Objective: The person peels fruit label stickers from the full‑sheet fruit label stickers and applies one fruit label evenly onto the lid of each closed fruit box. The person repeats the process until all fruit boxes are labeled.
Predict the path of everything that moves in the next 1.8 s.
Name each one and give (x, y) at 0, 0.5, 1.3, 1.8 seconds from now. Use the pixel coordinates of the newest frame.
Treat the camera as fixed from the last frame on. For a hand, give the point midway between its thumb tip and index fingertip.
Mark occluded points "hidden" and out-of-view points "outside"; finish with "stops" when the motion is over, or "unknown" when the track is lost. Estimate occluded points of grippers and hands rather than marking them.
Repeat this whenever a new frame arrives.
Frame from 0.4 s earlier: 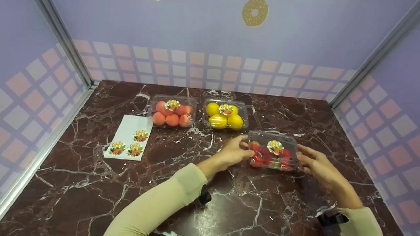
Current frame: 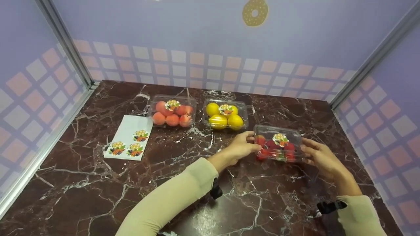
clear plastic box of strawberries: (278, 144) (279, 134) (276, 123) (276, 121)
left hand: (255, 138) (258, 129) (262, 119) (262, 115)
right hand: (299, 139) (298, 129) (296, 117) (296, 115)

